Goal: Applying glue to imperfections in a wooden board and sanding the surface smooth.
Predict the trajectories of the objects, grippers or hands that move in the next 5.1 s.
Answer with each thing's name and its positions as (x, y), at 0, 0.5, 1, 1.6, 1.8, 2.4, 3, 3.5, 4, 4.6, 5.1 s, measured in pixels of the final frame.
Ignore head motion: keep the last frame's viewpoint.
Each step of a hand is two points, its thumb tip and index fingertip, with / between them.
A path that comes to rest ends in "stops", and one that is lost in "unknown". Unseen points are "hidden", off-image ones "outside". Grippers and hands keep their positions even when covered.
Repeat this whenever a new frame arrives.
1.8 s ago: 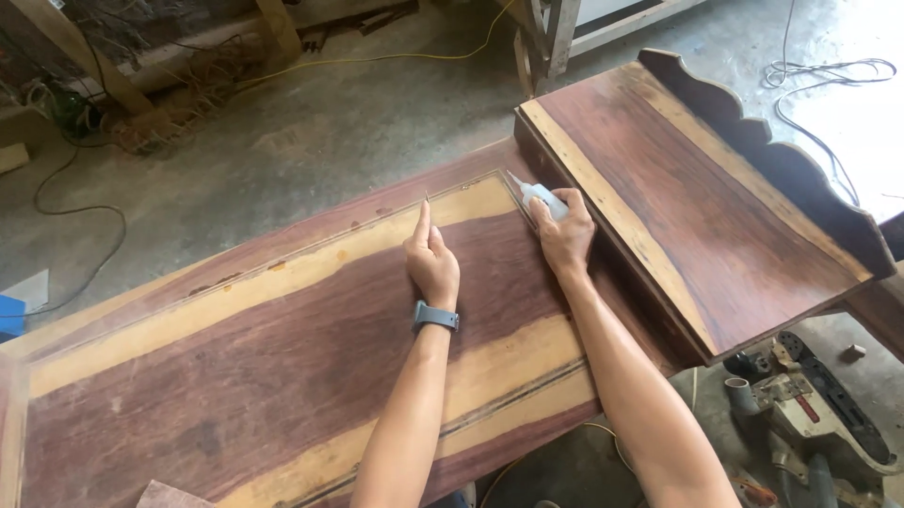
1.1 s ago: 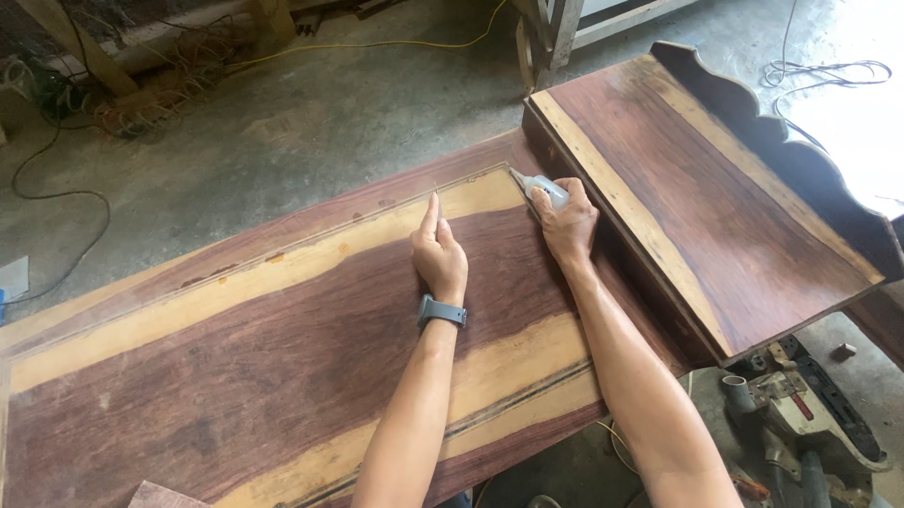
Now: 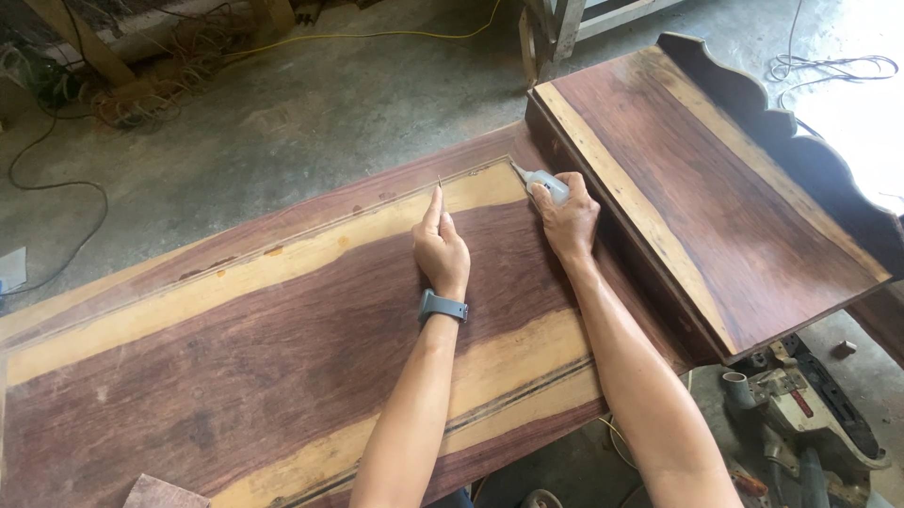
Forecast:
white plastic glue bottle: (547, 186) (546, 185) (547, 185) (569, 179) (580, 173) (581, 170) (589, 169) stops
small dark folded sandpaper strip: (439, 189) (439, 188) (439, 188) (500, 154) (506, 150) (508, 142) hidden hidden hidden hidden (509, 135)
left hand: (444, 216)/(437, 187) (443, 216)/(436, 187) (444, 216)/(437, 187) (480, 155)/(503, 146) (493, 149)/(506, 150) (504, 147)/(498, 160) (513, 147)/(504, 159) (511, 145)/(501, 160) (519, 136)/(512, 152) (506, 134)/(507, 144) (491, 143)/(497, 151)
right hand: (535, 188)/(554, 179) (535, 188)/(554, 178) (534, 187)/(553, 178) (558, 174)/(582, 170) (570, 166)/(593, 165) (570, 162)/(593, 160) (580, 165)/(602, 162) stops

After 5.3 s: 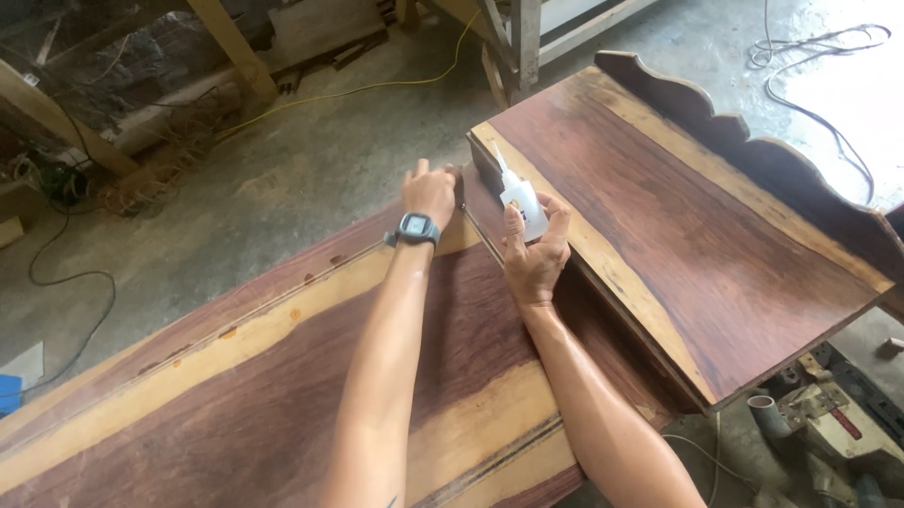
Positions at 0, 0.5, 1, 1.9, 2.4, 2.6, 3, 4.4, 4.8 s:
white plastic glue bottle: (523, 206) (502, 220) (492, 203) (491, 202) (492, 202) (491, 202) (519, 242) (541, 266) (542, 264)
small dark folded sandpaper strip: (455, 176) (396, 247) (388, 237) (392, 235) (392, 236) (392, 235) (398, 239) (467, 242) (464, 243)
left hand: (443, 180)/(450, 187) (399, 283)/(398, 246) (396, 272)/(388, 239) (399, 271)/(392, 239) (399, 270)/(391, 238) (399, 270)/(391, 238) (401, 272)/(398, 241) (459, 273)/(478, 246) (457, 271)/(477, 248)
right hand: (511, 206)/(538, 196) (486, 221)/(514, 205) (479, 206)/(502, 192) (480, 205)/(500, 191) (479, 206)/(500, 191) (478, 205)/(499, 192) (510, 246)/(541, 239) (532, 263)/(557, 254) (532, 264)/(558, 253)

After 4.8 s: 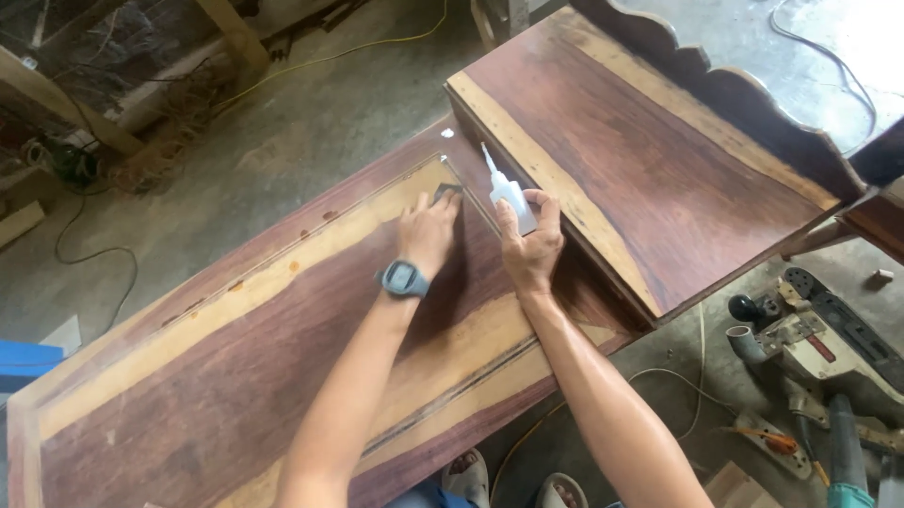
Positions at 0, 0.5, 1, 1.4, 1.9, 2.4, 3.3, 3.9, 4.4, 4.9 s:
white plastic glue bottle: (511, 203) (511, 207) (518, 229) (581, 350) (592, 349) (596, 349) (596, 349) (592, 350) stops
small dark folded sandpaper strip: (446, 193) (452, 205) (450, 230) (457, 209) (465, 207) (462, 214) (446, 197) (452, 167) (456, 172) (454, 190)
left hand: (441, 220)/(459, 198) (435, 239)/(461, 211) (442, 262)/(460, 231) (449, 239)/(470, 214) (430, 243)/(472, 207) (427, 246)/(474, 213) (438, 224)/(456, 190) (436, 198)/(457, 181) (440, 209)/(464, 182) (433, 225)/(468, 191)
right hand: (502, 203)/(526, 192) (502, 204)/(526, 194) (513, 233)/(529, 208) (578, 359)/(591, 322) (585, 360)/(589, 327) (593, 359)/(593, 329) (594, 359)/(594, 330) (589, 361)/(589, 331) stops

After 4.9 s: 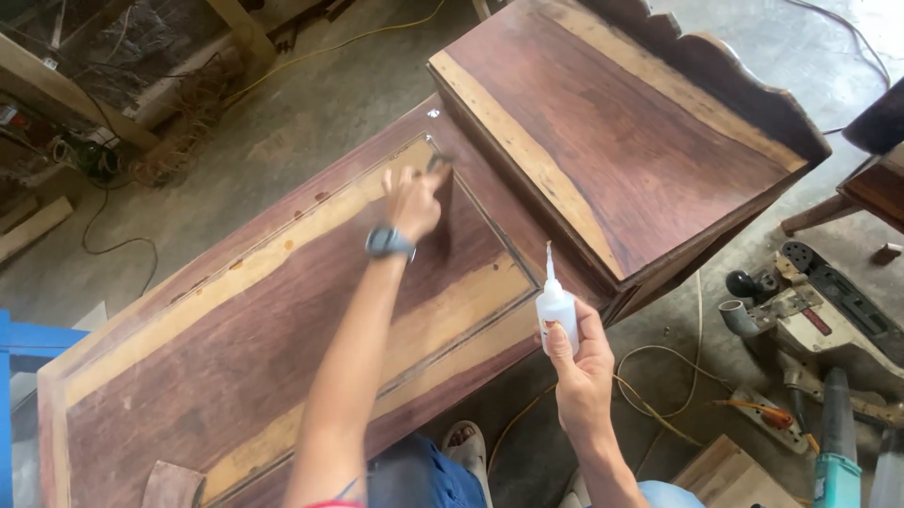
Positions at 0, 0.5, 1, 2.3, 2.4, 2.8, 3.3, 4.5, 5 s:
white plastic glue bottle: (555, 317) (559, 315) (560, 312) (484, 184) (485, 182) (479, 180) (478, 178) stops
small dark folded sandpaper strip: (438, 165) (438, 171) (440, 173) (358, 204) stops
left hand: (418, 200)/(453, 166) (420, 205)/(450, 175) (421, 203)/(453, 179) (361, 224)/(343, 196) stops
right hand: (552, 328)/(556, 299) (556, 325)/(558, 298) (555, 321)/(562, 295) (476, 181)/(484, 176) (475, 180)/(484, 175) (469, 178)/(479, 173) stops

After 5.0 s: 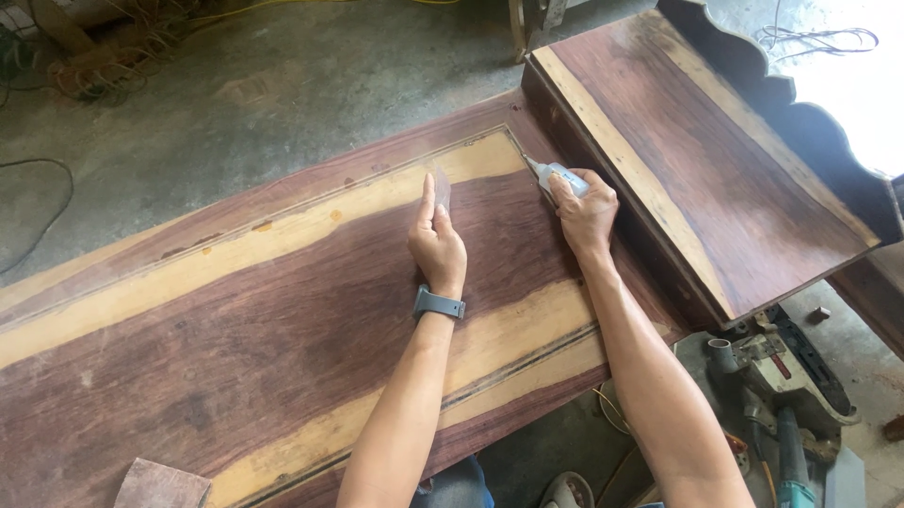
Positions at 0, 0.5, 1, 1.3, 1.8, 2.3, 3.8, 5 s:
white plastic glue bottle: (559, 181) (561, 182) (567, 190) (572, 196) (617, 251) (698, 313) (718, 327) (714, 329)
small dark folded sandpaper strip: (441, 189) (441, 188) (441, 188) (441, 188) (506, 208) (522, 205) (534, 186) (533, 209)
left hand: (437, 210)/(425, 175) (437, 210)/(427, 175) (437, 211)/(426, 175) (436, 210)/(426, 176) (488, 224)/(514, 206) (515, 243)/(529, 206) (527, 200)/(544, 190) (523, 231)/(543, 211)
right hand: (553, 178)/(562, 173) (557, 180)/(566, 176) (563, 188)/(571, 183) (564, 194)/(574, 189) (609, 252)/(614, 234) (707, 316)/(703, 294) (727, 333)/(718, 308) (722, 337)/(715, 310)

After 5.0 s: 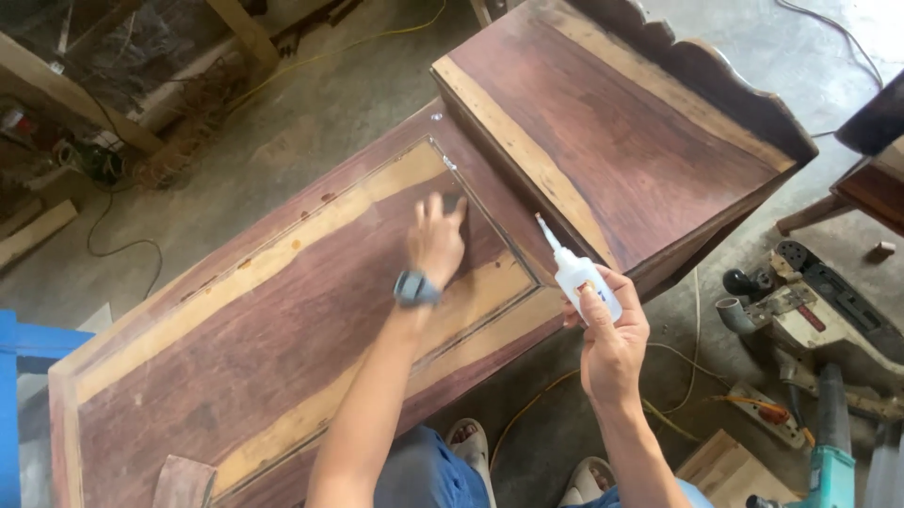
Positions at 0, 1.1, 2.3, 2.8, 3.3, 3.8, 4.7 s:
small dark folded sandpaper strip: (453, 203) (447, 204) (444, 191) (445, 179) (443, 192) (443, 179) (375, 214)
left hand: (447, 225)/(467, 203) (443, 225)/(462, 208) (444, 208)/(461, 193) (450, 188)/(461, 180) (447, 206)/(459, 192) (445, 192)/(457, 186) (474, 194)/(432, 174)

